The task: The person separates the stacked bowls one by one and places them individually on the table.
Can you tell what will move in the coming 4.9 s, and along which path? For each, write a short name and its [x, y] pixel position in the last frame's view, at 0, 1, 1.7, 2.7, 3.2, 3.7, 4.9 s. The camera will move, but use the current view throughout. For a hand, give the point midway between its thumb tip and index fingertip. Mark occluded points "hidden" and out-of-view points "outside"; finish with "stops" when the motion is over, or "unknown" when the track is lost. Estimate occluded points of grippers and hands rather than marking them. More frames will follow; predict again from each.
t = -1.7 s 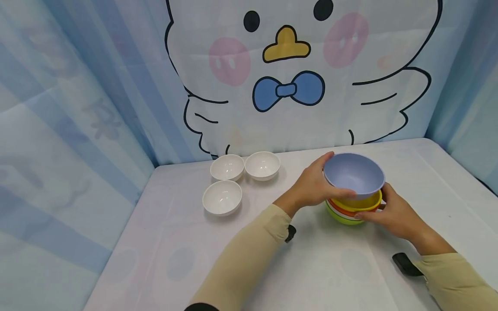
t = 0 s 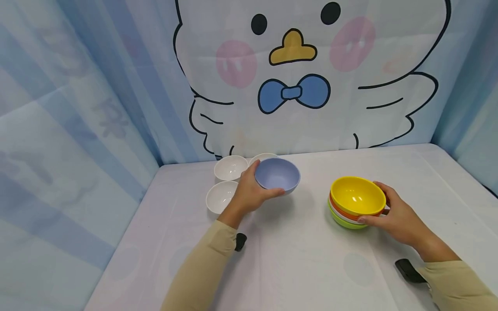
blue bowl: [278, 176] [272, 185] [272, 191] [268, 194] stops
left hand: [272, 173] [267, 183] [269, 187] [265, 191] [264, 192] [262, 192] [296, 193]

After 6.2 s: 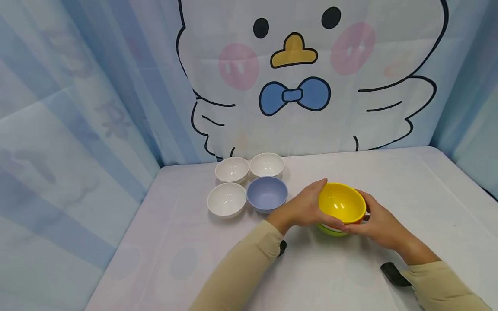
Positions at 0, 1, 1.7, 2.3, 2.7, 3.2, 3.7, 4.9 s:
yellow bowl: [341, 203] [341, 203] [341, 202] [339, 200] [340, 201] [342, 202] [341, 198] [296, 186]
orange bowl: [352, 223] [352, 223] [354, 223] [344, 224] [341, 226] [344, 224] [349, 222] [338, 207]
left hand: [335, 199] [335, 199] [335, 197] [334, 198] [334, 198] [336, 200] [335, 195] [291, 183]

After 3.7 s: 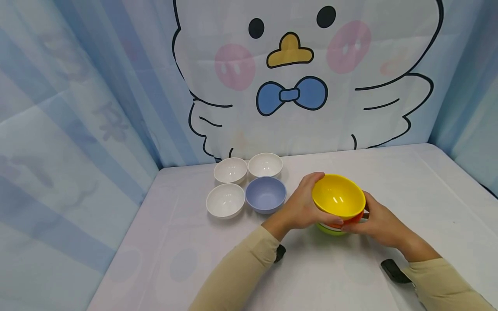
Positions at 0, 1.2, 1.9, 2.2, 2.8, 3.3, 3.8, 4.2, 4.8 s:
yellow bowl: [338, 197] [293, 185] [258, 193] [245, 200] [215, 220] [214, 229] [217, 235] [219, 240] [215, 243]
orange bowl: [347, 221] [337, 206] stops
left hand: [333, 194] [289, 183] [255, 192] [243, 199] [215, 218] [213, 226] [218, 231] [219, 236] [214, 239]

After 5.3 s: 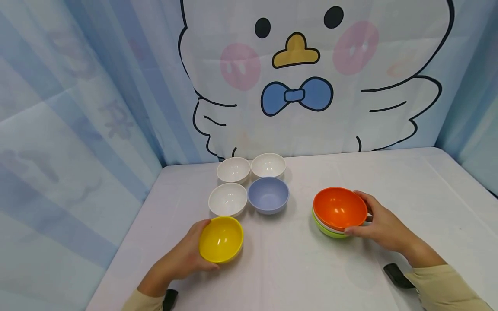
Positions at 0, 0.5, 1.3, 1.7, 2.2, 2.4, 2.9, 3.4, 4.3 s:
white bowl with handle: [334, 231] [334, 230] [334, 231] [335, 231] [367, 218] [368, 218] [368, 219] [368, 218] [354, 228]
left hand: [220, 240] [221, 239] [272, 238] [320, 222] [339, 203] [341, 201] [342, 204] [340, 206] [339, 200]

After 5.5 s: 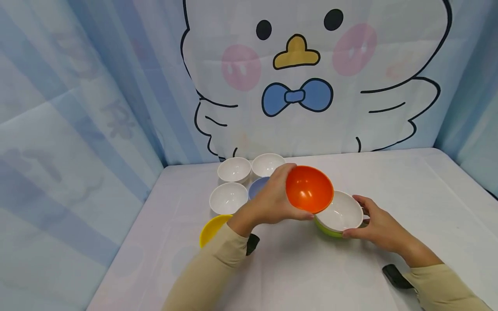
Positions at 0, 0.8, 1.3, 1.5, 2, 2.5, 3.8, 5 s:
orange bowl: [309, 190] [277, 202] [272, 210] [270, 214] [271, 223] [274, 228] [274, 234] [271, 232]
left hand: [306, 189] [277, 200] [271, 207] [268, 211] [271, 221] [273, 226] stops

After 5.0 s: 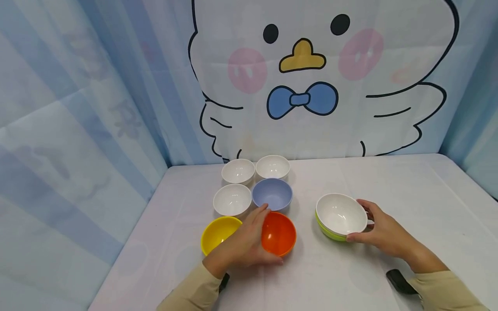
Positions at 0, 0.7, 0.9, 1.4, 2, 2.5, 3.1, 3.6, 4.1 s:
white bowl with handle: [342, 214] [339, 217] [339, 217] [340, 219] [337, 224] [337, 226] [337, 227] [337, 224] [329, 219]
green bowl: [335, 237] [334, 240] [339, 242] [340, 245] [340, 249] [340, 251] [341, 251] [341, 248] [341, 245]
left hand: [279, 230] [313, 217] [327, 213] [335, 217] [329, 221] [332, 226] [331, 225] [331, 221] [324, 218]
right hand: [351, 217] [349, 219] [349, 219] [346, 222] [344, 226] [341, 228] [339, 230] [336, 232] [329, 230]

